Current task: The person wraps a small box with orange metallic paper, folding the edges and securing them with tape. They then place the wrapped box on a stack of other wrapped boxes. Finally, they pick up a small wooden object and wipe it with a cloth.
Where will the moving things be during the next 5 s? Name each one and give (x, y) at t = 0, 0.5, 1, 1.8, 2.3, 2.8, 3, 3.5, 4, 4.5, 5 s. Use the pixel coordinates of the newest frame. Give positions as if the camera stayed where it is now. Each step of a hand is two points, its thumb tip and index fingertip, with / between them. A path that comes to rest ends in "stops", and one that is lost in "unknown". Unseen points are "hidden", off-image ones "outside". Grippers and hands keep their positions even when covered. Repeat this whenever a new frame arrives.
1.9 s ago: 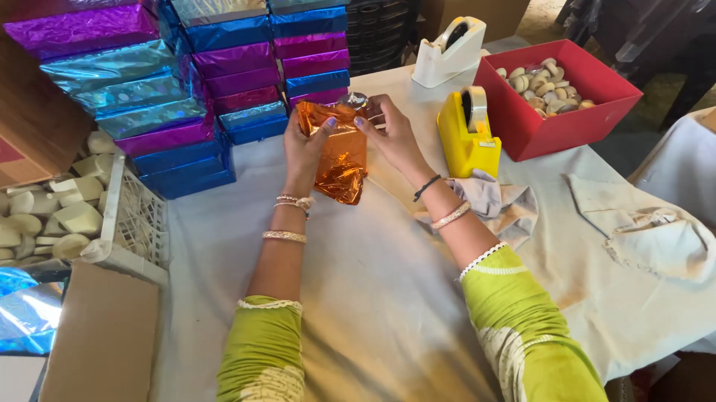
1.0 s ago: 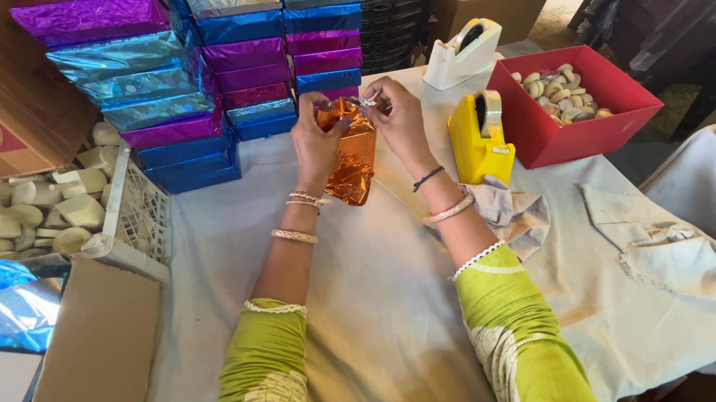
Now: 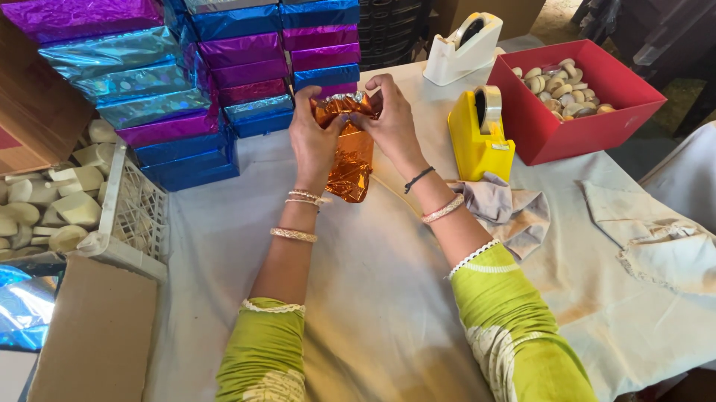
left hand: (344, 115)/(318, 91) (336, 117)/(330, 109) (341, 114)/(330, 100) (339, 108)/(330, 103) (329, 99)/(328, 96) (321, 126)/(304, 123) (314, 114)/(301, 115) (308, 89)/(303, 74) (321, 128)/(309, 128) (327, 127)/(324, 129) (328, 132)/(331, 124)
right hand: (351, 114)/(370, 88) (355, 111)/(367, 89) (361, 109)/(363, 86) (348, 112)/(355, 95) (354, 120)/(345, 106) (354, 131)/(333, 127) (353, 130)/(331, 124) (355, 128)/(331, 123) (352, 127)/(329, 126) (355, 126)/(334, 117) (359, 119)/(349, 100)

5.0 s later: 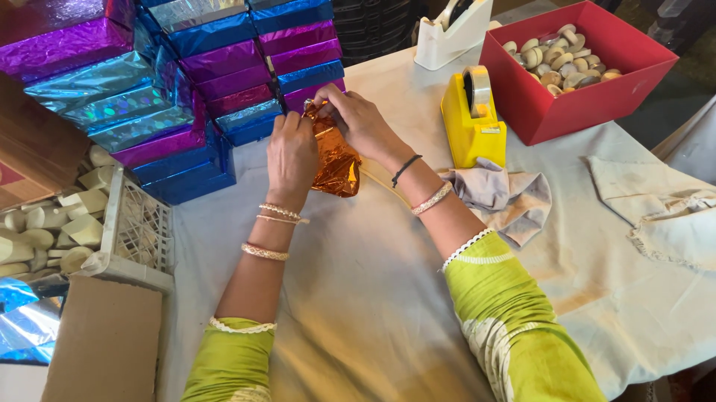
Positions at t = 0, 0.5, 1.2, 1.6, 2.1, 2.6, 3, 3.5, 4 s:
left hand: (306, 135)/(308, 126) (320, 153)/(317, 114) (280, 107)/(280, 98) (309, 105)/(309, 102) (305, 104)/(298, 89) (275, 88)/(275, 72) (295, 124)/(297, 113) (297, 124)/(288, 102) (298, 115)/(281, 96)
right hand: (335, 118)/(320, 101) (337, 119)/(318, 109) (339, 124)/(312, 124) (336, 126)/(306, 126) (337, 126)/(309, 130) (338, 127)/(308, 127) (332, 119)/(320, 100) (330, 103)/(328, 85) (331, 101)/(324, 95)

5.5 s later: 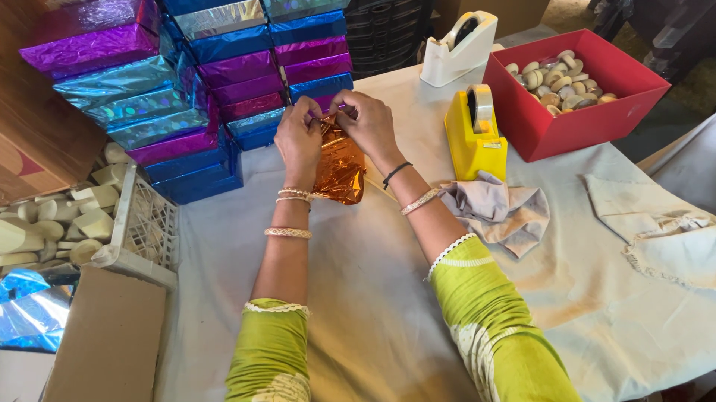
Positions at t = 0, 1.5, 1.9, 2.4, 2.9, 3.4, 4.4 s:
left hand: (314, 119)/(315, 111) (321, 125)/(319, 114) (326, 128)/(324, 120) (323, 129)/(322, 125) (324, 133)/(324, 128) (326, 138)/(327, 132) (334, 146)/(335, 123)
right hand: (336, 114)/(334, 109) (340, 121)/(339, 113) (339, 124)/(341, 119) (348, 128)/(340, 122) (340, 130)/(341, 123) (347, 137)/(346, 126) (366, 105)/(359, 99)

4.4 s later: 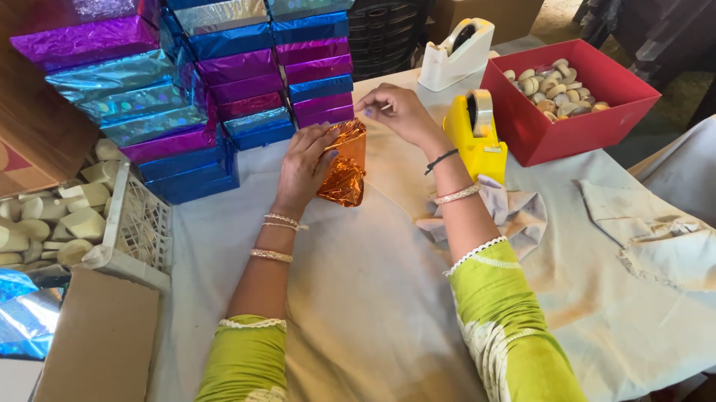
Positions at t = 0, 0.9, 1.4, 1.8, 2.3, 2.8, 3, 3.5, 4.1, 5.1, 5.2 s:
left hand: (335, 153)/(336, 130) (333, 150)/(323, 123) (331, 153)/(340, 133) (332, 153)/(337, 133) (333, 154)/(338, 127) (334, 155)/(339, 134) (335, 157)/(339, 136) (335, 155)/(337, 134) (333, 151)/(335, 126) stops
right hand: (367, 113)/(359, 107) (348, 127)/(338, 115) (344, 127)/(340, 121) (346, 127)/(345, 121) (345, 128)/(348, 123) (346, 126)/(350, 123) (347, 127)/(349, 124) (347, 128)/(348, 122) (356, 138)/(348, 127) (364, 131)/(369, 117) (392, 113)/(403, 107)

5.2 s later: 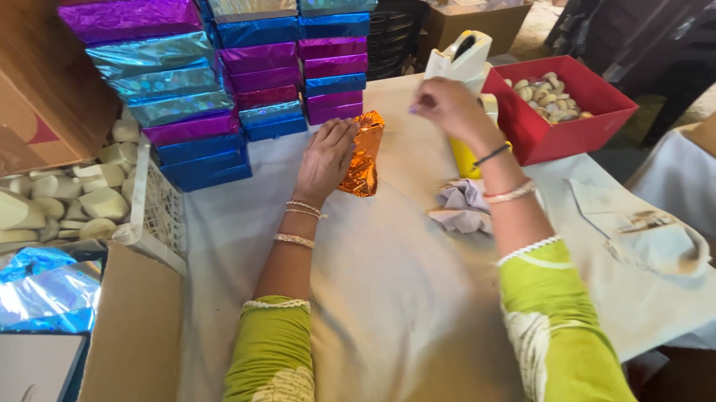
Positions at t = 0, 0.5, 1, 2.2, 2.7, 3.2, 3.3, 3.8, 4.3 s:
strip of clear tape: hidden hidden (499, 140) (502, 147) (504, 151) (499, 153) (499, 152) (490, 163) (366, 118)
right hand: (410, 110)/(420, 105) (509, 133)/(513, 132) (498, 130)/(499, 133) (507, 150)/(513, 154) (505, 155)/(505, 159) (498, 156)/(501, 161) (498, 156)/(501, 161) (490, 164)/(495, 167) (367, 115)/(377, 112)

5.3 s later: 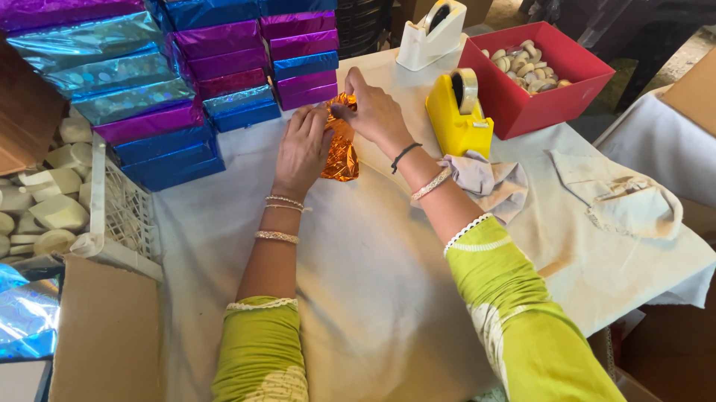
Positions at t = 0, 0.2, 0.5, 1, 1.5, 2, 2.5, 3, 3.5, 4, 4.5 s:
small box wrapped in orange foil: (339, 140) (340, 141) (339, 140) (307, 106) (316, 100) (327, 107) (338, 135) (340, 139) (341, 144) (346, 142) (340, 145)
left hand: (331, 131)/(326, 107) (331, 133)/(328, 98) (329, 129)/(327, 107) (278, 106)/(255, 89) (297, 124)/(262, 116) (270, 121)/(249, 102) (320, 134)/(299, 99) (326, 134)/(300, 94) (324, 137)/(305, 92) (328, 137)/(318, 94) (325, 129)/(308, 90)
right hand: (334, 110)/(352, 92) (337, 107)/(354, 93) (340, 101)/(353, 96) (364, 128)/(363, 114) (347, 111)/(352, 102) (360, 103)/(362, 91) (357, 128)/(350, 96) (339, 110)/(340, 102) (334, 103)/(330, 92) (342, 83)/(338, 77) (353, 141)/(342, 111)

